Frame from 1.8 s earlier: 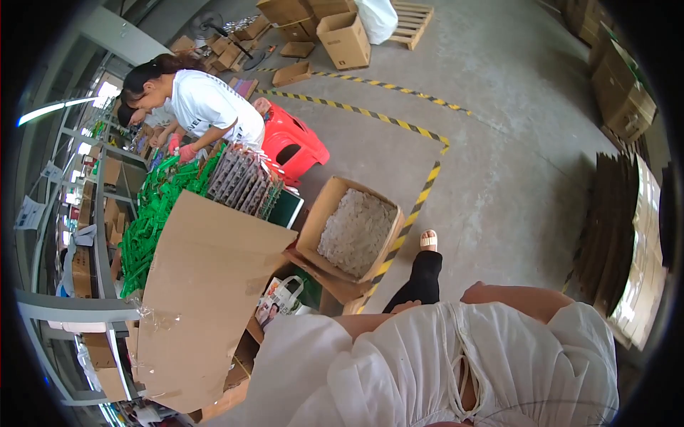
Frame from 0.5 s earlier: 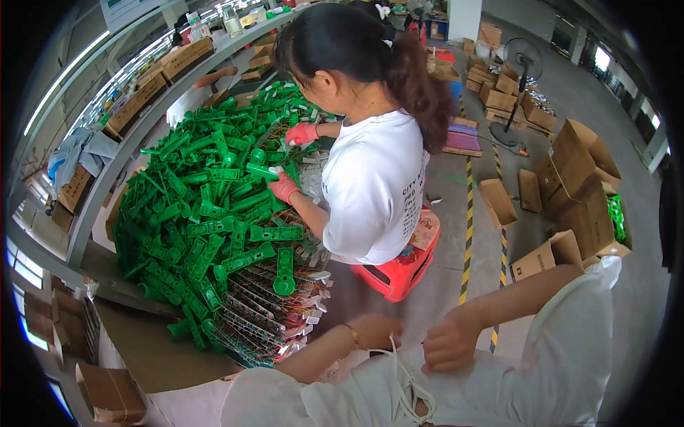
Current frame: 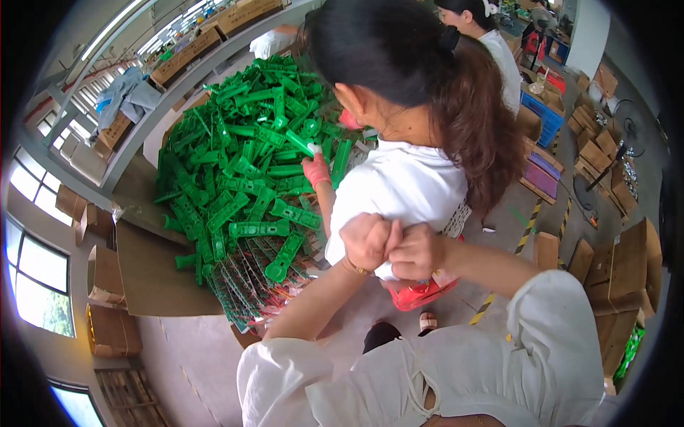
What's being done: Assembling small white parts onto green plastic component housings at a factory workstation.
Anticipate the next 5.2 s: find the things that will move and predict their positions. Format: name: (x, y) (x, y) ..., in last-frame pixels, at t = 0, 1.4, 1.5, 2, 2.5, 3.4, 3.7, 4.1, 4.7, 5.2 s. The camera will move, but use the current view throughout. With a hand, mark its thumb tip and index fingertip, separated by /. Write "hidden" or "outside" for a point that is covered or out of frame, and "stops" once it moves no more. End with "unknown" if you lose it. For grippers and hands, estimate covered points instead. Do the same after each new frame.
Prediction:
small white oval part: hidden hidden hidden hidden hidden hidden hidden hidden (403, 119) (370, 67)
left hand: (395, 216)/(380, 232) (454, 286)/(447, 278) (462, 293)/(450, 283) (497, 177)/(490, 192) (491, 203)/(479, 190) (442, 122)/(438, 119) (436, 125)/(432, 122) (368, 95)/(354, 96) (313, 140)/(307, 141) (342, 62)/(337, 65)
right hand: (385, 276)/(409, 265) (504, 272)/(506, 270) (518, 257)/(518, 256) (495, 168)/(499, 172) (519, 220)/(517, 217) (393, 154)/(389, 155) (379, 170)/(380, 171) (389, 140)/(385, 140) (405, 119)/(398, 116) (372, 68)/(371, 67)

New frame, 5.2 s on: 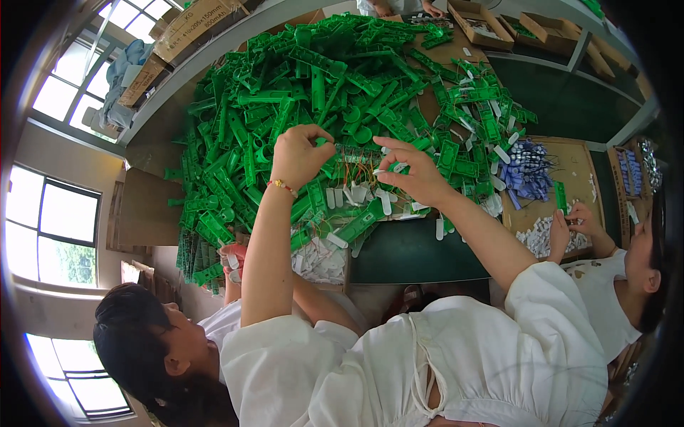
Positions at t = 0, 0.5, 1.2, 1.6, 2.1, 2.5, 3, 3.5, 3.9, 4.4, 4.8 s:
green plastic housing: (323, 142) (393, 163) (390, 207) (402, 297) (402, 288) (406, 209) (381, 210) (386, 226) (375, 232) (360, 253) (349, 259)
small white oval part: (379, 172) (412, 171) (433, 185) (417, 268) (408, 300) (414, 232) (414, 231) (407, 246) (388, 260) (371, 282) (339, 275)
circuit board strip with wires: hidden hidden hidden (387, 189) (385, 204) (384, 186) stops
left hand: (328, 146)/(326, 141) (414, 197)/(403, 159) (397, 196)/(388, 174) (411, 247)/(407, 232) (402, 242)/(398, 240) (413, 245)/(378, 205) (410, 253)/(386, 209) (417, 270)/(391, 219) (406, 278)/(387, 229) (389, 282)/(379, 264) (342, 283)/(363, 254)
right hand: (382, 175)/(386, 170) (413, 170)/(414, 164) (441, 181)/(439, 175) (418, 267)/(420, 265) (407, 300)/(409, 297) (420, 229)/(420, 224) (420, 225)/(419, 222) (410, 243)/(412, 240) (391, 258)/(396, 253) (377, 276)/(378, 276) (398, 186)/(387, 182)

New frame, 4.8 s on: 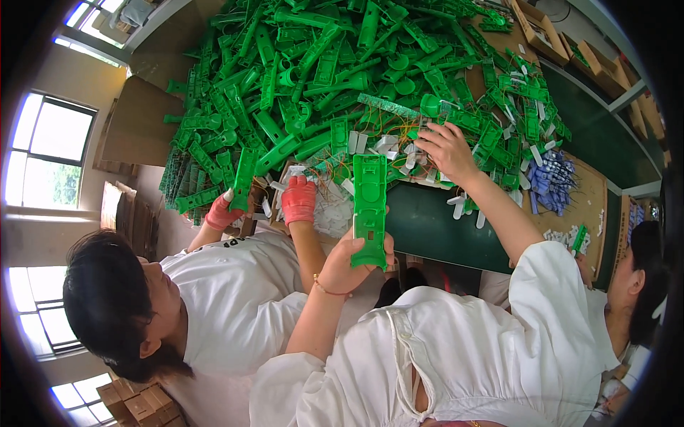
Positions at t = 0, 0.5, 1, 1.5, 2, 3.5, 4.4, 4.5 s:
green plastic housing: (370, 211) (324, 183) (410, 147) (369, 149) (377, 118) (413, 144) (385, 149) (401, 147)
small white oval part: (354, 227) (323, 212) (373, 190) (364, 170) (353, 137) (378, 168) (371, 160) (383, 162)
circuit board strip with wires: (421, 144) (425, 133) (427, 185) (416, 179) (418, 264) (415, 221) (409, 182) (418, 183)
left hand: (360, 237)/(384, 209) (350, 215)/(347, 181) (412, 190)/(408, 169) (400, 172)/(389, 161) (341, 123)/(381, 125) (366, 164)/(406, 159) (379, 166)/(389, 164) (392, 167)/(404, 162)
right hand: (430, 148)/(420, 140) (428, 137)/(432, 122) (439, 186)/(430, 173) (418, 188)/(428, 173) (446, 245)/(431, 238) (430, 231)/(426, 202) (422, 205)/(425, 187) (428, 195)/(431, 175)

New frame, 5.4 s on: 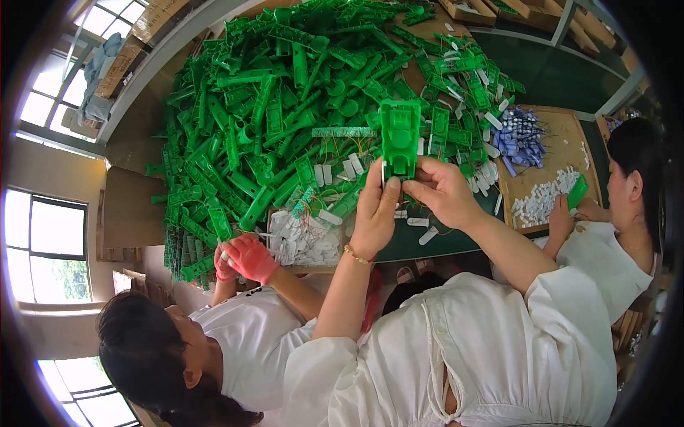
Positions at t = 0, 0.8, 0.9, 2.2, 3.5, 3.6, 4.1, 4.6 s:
green plastic housing: (400, 139) (432, 129) (427, 128) (350, 198) stops
small white oval part: (383, 172) (402, 167) (399, 166) (328, 217) stops
circuit board strip with wires: (402, 179) (421, 178) (418, 178) hidden hidden hidden hidden hidden
green plastic housing: hidden hidden hidden (308, 125) (362, 252) (361, 258) (340, 250) (372, 213)
small white oval part: hidden hidden hidden hidden hidden hidden (363, 231) (385, 239)
left hand: (395, 178)/(392, 152) (410, 181)/(406, 148) (410, 179)/(408, 148) (296, 121)/(295, 126) (368, 284)/(342, 255) (367, 289)/(342, 261) (360, 277)/(319, 256) (394, 255)/(372, 214)
right hand: (405, 184)/(395, 164) (420, 174)/(418, 152) (420, 172)/(417, 152) (388, 221)/(386, 215) (347, 261)/(339, 256) (331, 254)/(325, 250) (351, 234)/(352, 230) (389, 235)/(392, 234)

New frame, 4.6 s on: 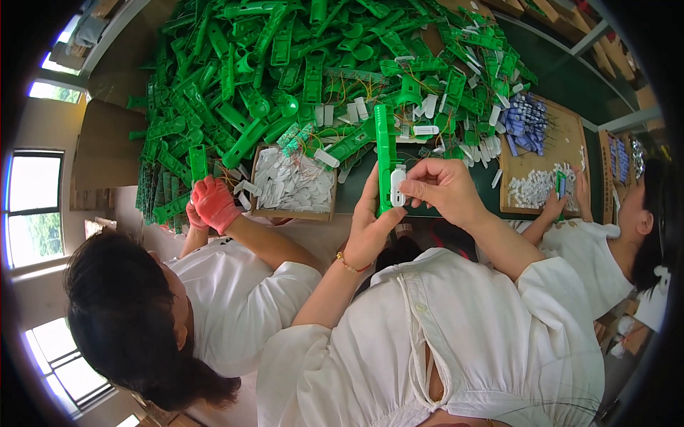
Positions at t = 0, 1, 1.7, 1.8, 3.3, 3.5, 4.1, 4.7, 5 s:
green plastic housing: (385, 158) (360, 177) (398, 144) (395, 142) (404, 113) (383, 117) (371, 122) (422, 107) (441, 90)
small white oval part: (398, 187) (358, 192) (376, 181) (374, 181) (380, 147) (366, 142) (356, 142) (391, 148) (419, 138)
circuit board strip with wires: hidden (437, 181) (414, 171) (414, 172) (415, 162) (394, 156) (388, 144) (429, 155) (443, 142)
left hand: (403, 206)/(383, 159) (371, 193)/(372, 182) (409, 178)/(402, 155) (410, 177)/(404, 156) (393, 144)/(401, 128) (380, 148)/(384, 139) (372, 140)/(379, 134) (413, 152)/(408, 122) (426, 140)/(432, 107)
right hand: (404, 182)/(405, 183) (433, 195)/(430, 193) (434, 178)/(433, 170) (435, 178)/(433, 169) (425, 178)/(425, 161) (404, 172)/(400, 153) (403, 148)/(401, 133) (422, 164)/(412, 139) (447, 145)/(436, 117)

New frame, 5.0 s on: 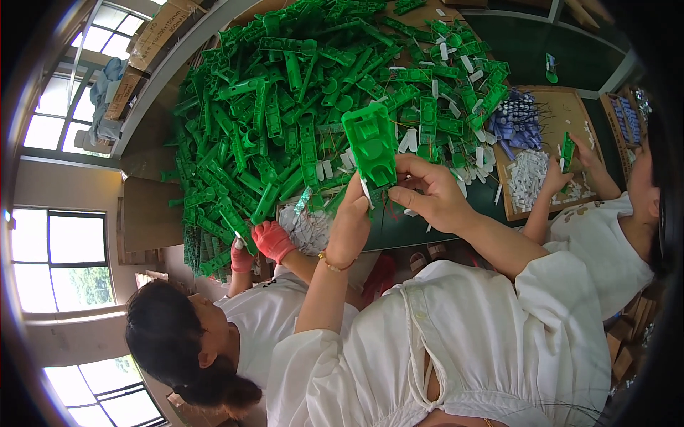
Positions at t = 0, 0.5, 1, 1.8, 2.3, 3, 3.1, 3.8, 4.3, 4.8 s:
green plastic housing: (371, 147) (377, 181) (398, 195) (392, 159) (391, 153) (345, 189) (351, 185) stops
small white oval part: (366, 192) hidden hidden (404, 178) (401, 168) hidden hidden hidden hidden hidden
circuit board strip with wires: (391, 188) (408, 196) (421, 202) hidden hidden hidden hidden hidden hidden hidden
green plastic housing: hidden hidden hidden hidden hidden (289, 149) (273, 159) (327, 247) (322, 209) (372, 195)
small white oval part: hidden hidden hidden hidden hidden hidden hidden hidden (341, 224) (380, 219)
left hand: (365, 195)/(379, 158) (362, 202)/(386, 168) (375, 201)/(396, 172) (395, 187)/(381, 160) (380, 179)/(376, 160) (299, 162)/(280, 159) (276, 172)/(257, 172) (347, 274)/(338, 249) (356, 234)/(319, 207) (399, 235)/(371, 193)
right hand: (393, 190)/(382, 167) (403, 199)/(392, 170) (401, 208)/(393, 181) (405, 163)/(383, 167) (407, 152)/(385, 156) (371, 176)/(367, 170) (359, 194)/(355, 188) (330, 231)/(331, 228) (343, 224)/(352, 227) (383, 221)/(396, 228)

